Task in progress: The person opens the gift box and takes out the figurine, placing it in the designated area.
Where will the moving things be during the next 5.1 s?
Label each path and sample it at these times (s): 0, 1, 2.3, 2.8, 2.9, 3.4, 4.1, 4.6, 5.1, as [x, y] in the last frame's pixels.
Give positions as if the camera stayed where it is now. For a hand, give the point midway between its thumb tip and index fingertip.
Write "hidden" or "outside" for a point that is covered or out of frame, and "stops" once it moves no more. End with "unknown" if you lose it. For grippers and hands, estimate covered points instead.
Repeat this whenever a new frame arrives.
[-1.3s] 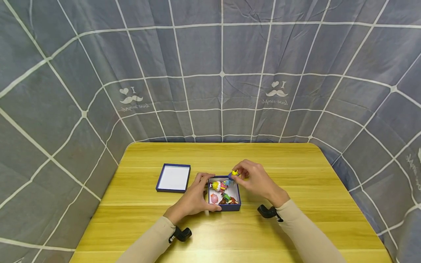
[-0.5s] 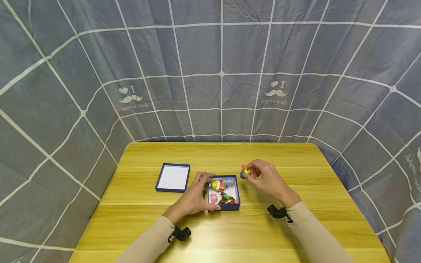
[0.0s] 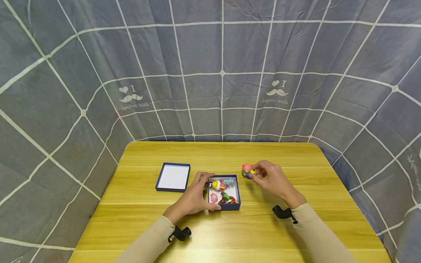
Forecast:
small blue and yellow figurine: [251, 174] [259, 173] stops
right hand: [250, 175] [257, 172] [258, 171] [258, 170] [259, 170] [259, 169] [249, 170] [237, 176] [226, 183]

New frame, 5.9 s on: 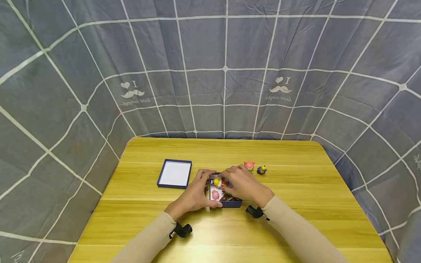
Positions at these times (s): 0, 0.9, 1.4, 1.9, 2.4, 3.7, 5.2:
red, white and yellow figurine: [219, 182] [220, 186] [220, 187] [219, 186] [221, 184] [226, 179] [240, 178]
right hand: [218, 184] [216, 188] [216, 189] [215, 188] [217, 186] [222, 181] [238, 181]

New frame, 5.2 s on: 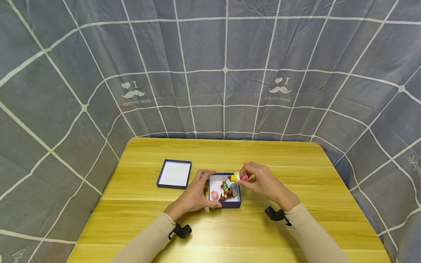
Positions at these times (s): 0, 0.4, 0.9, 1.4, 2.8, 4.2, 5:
red, white and yellow figurine: [239, 178] [247, 177] [258, 178] [268, 176] [277, 171] [277, 170] hidden
right hand: [237, 181] [244, 182] [252, 181] [262, 180] [275, 167] [274, 165] [261, 166]

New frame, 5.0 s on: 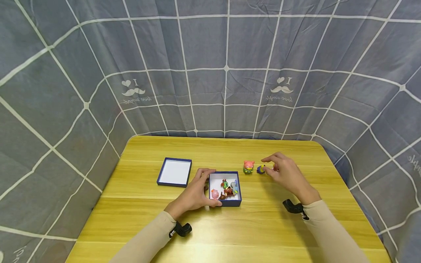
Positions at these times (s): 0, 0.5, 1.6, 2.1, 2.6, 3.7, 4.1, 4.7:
right hand: [261, 166] [252, 171] [230, 181] [224, 189] [223, 190] [223, 194] [222, 191] [224, 188]

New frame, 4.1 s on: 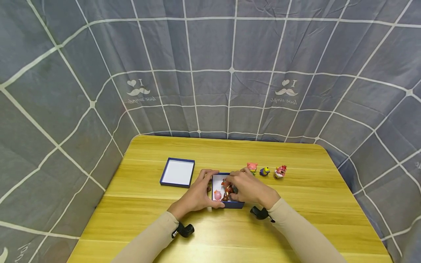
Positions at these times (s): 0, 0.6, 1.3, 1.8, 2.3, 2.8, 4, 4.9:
green and reddish-brown figurine: [228, 187] [229, 185] [229, 182] [230, 181] [233, 181] [237, 181] [253, 181] [259, 182]
right hand: [225, 193] [227, 190] [225, 187] [227, 188] [230, 187] [231, 188] [249, 181] [256, 183]

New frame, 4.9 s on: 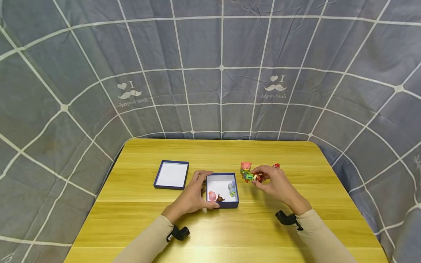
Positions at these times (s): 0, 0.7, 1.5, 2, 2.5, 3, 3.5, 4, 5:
right hand: [250, 179] [250, 180] [244, 180] [245, 181] [244, 182] [244, 181] [244, 182] [244, 180] [225, 186]

